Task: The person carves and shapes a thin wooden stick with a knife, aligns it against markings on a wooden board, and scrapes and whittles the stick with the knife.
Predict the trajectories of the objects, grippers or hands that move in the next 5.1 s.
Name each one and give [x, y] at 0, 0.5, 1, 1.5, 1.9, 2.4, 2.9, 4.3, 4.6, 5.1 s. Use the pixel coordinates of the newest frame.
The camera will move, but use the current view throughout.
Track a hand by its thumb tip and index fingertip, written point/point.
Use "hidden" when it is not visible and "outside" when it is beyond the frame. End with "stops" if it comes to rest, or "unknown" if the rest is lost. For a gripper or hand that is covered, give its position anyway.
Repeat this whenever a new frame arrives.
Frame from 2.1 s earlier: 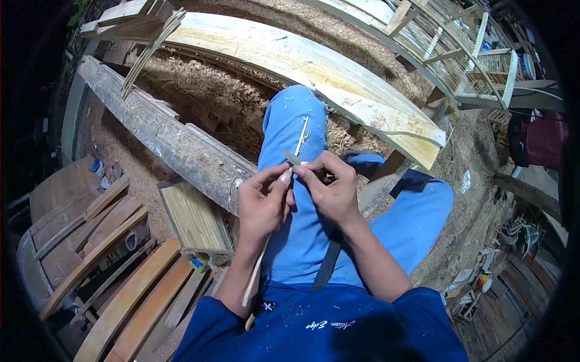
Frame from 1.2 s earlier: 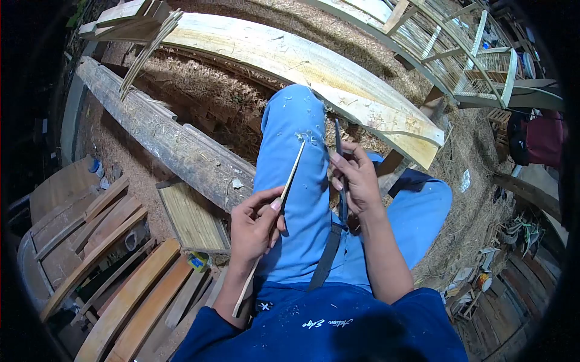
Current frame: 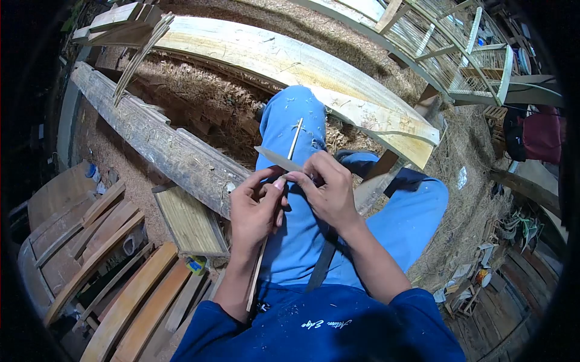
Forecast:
thin wooden stick: [275, 199] [275, 198] [273, 208] [269, 213] [267, 222] [268, 212] [264, 203] [271, 217] [270, 216] [271, 199]
left hand: [280, 180]/[281, 172] [280, 183]/[284, 177] [278, 191]/[282, 187] [273, 193]/[277, 182] [266, 212]/[270, 201] [270, 202]/[271, 190] [271, 179]/[273, 171] [275, 208]/[272, 197] [275, 206]/[273, 194] [278, 183]/[275, 171]
right hand: [293, 174]/[309, 173] [280, 178]/[310, 181] [276, 181]/[308, 185] [279, 176]/[314, 185] [278, 173]/[312, 183] [281, 170]/[314, 183] [282, 177]/[316, 191] [287, 169]/[319, 186] [287, 169]/[319, 188] [286, 178]/[318, 194]

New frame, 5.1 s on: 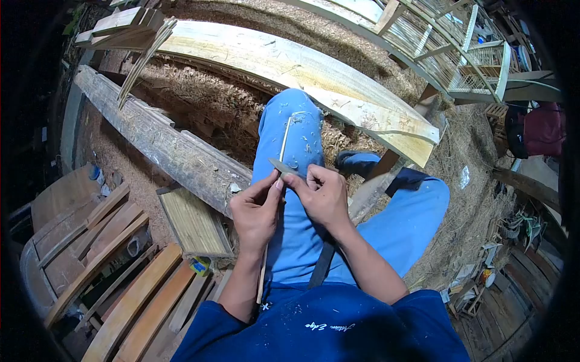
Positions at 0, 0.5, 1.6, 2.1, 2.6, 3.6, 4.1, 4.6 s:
thin wooden stick: [273, 197] [276, 216] [270, 196] [272, 223] [276, 197] [278, 199] [275, 208] [278, 206]
left hand: [280, 182]/[277, 170] [279, 208]/[275, 196] [275, 172]/[275, 161] [275, 217]/[274, 204] [282, 177]/[282, 164] [281, 184]/[282, 171] [276, 196]/[278, 184] [279, 195]/[282, 182]
right hand: [287, 177]/[319, 192] [294, 165]/[324, 184] [288, 175]/[319, 191] [293, 166]/[322, 185] [292, 170]/[322, 188] [292, 171]/[320, 188] [290, 170]/[319, 188] [293, 166]/[322, 186]

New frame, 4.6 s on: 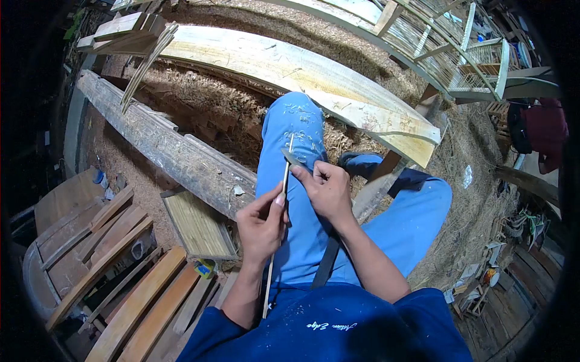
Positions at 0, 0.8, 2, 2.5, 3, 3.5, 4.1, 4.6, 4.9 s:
thin wooden stick: [281, 208] [281, 201] [281, 222] [282, 200] [279, 205] [281, 218] [281, 201] [279, 218] [279, 200]
left hand: [282, 197]/[284, 185] [284, 187]/[285, 174] [283, 213]/[284, 202] [286, 179]/[290, 169] [283, 191]/[283, 181] [284, 204]/[287, 193] [287, 177]/[285, 166] [283, 204]/[280, 192] [288, 178]/[281, 164]

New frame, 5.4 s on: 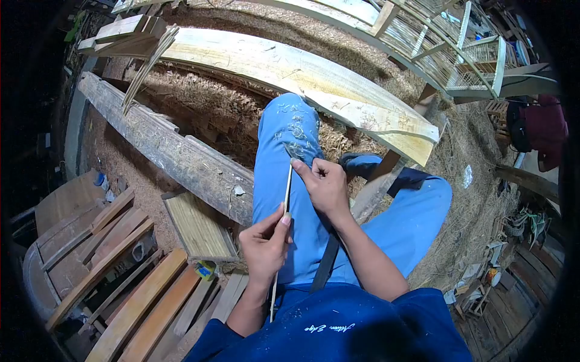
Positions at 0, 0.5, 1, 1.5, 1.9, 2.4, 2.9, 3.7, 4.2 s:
thin wooden stick: [284, 224] [296, 229] [309, 231] [290, 207] [291, 197] [288, 197] [284, 220] [282, 219] [283, 196]
knife: [307, 167] [347, 169] [357, 169] [344, 173] [317, 185] [311, 184] [308, 182] [309, 162] [306, 172]
left hand: [287, 217]/[285, 206] [297, 227]/[300, 214] [311, 230]/[315, 213] [290, 199]/[290, 182] [297, 185]/[296, 170] [290, 183]/[294, 170] [285, 214]/[286, 199] [284, 211]/[285, 197] [289, 177]/[290, 163]
right hand: [297, 162]/[321, 185] [331, 155]/[320, 161] [332, 165]/[327, 164] [345, 167]/[339, 156] [319, 191]/[316, 175] [313, 190]/[311, 180] [311, 188]/[308, 177] [307, 167]/[309, 159] [306, 176]/[305, 167]

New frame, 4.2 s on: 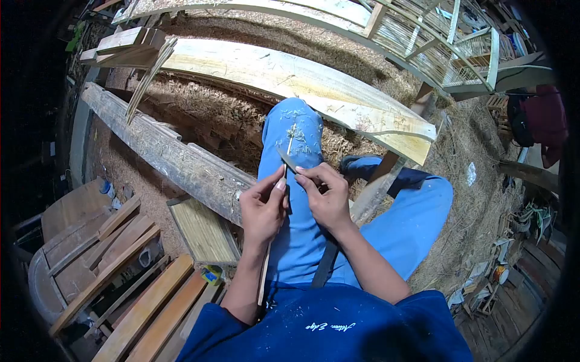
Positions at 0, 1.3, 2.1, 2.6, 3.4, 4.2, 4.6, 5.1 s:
thin wooden stick: [279, 199] [278, 222] [274, 209] [275, 213] [277, 220] [280, 213] [276, 199] [277, 215]
knife: [301, 175] [301, 175] [296, 188] [298, 177] [301, 163] [299, 165] [298, 172] [301, 165]
left hand: [284, 181]/[285, 167] [278, 213]/[278, 198] [279, 198]/[277, 184] [280, 198]/[279, 186] [279, 207]/[281, 196] [282, 199]/[283, 187] [282, 181]/[281, 170] [281, 200]/[281, 187]
right hand: [301, 179]/[300, 170] [302, 177]/[301, 172] [297, 192]/[298, 188] [299, 182]/[299, 175] [301, 166]/[302, 162] [301, 167]/[302, 163] [298, 175]/[298, 170] [301, 167]/[302, 163]

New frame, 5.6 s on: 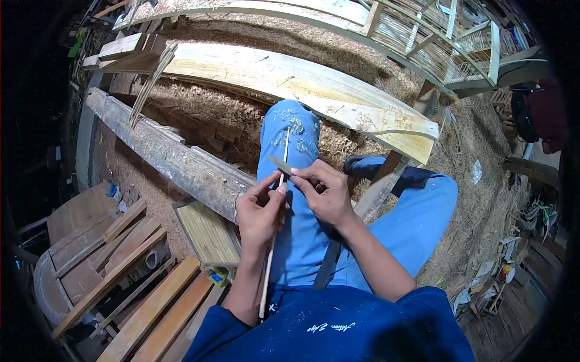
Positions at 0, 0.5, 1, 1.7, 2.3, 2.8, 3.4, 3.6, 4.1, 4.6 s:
thin wooden stick: [277, 204] [275, 218] [272, 205] [274, 214] [274, 230] [290, 227] [309, 216] [290, 211] [286, 204] [286, 205]
knife: [297, 176] [297, 170] [297, 176] [296, 174] [300, 166] [346, 170] [360, 165] [351, 179] [351, 177] [336, 176]
left hand: [284, 186]/[281, 174] [279, 204]/[278, 192] [278, 183]/[280, 171] [277, 197]/[279, 185] [274, 224]/[278, 213] [295, 221]/[294, 204] [314, 215]/[314, 198] [295, 204]/[293, 184] [290, 196]/[290, 182] [293, 197]/[289, 187]
right hand: [298, 180]/[299, 174] [298, 175]/[298, 169] [297, 180]/[299, 174] [296, 179]/[298, 174] [301, 167]/[302, 162] [334, 156]/[318, 165] [348, 154]/[334, 152] [351, 161]/[343, 155] [349, 174]/[337, 173] [332, 175]/[325, 194]

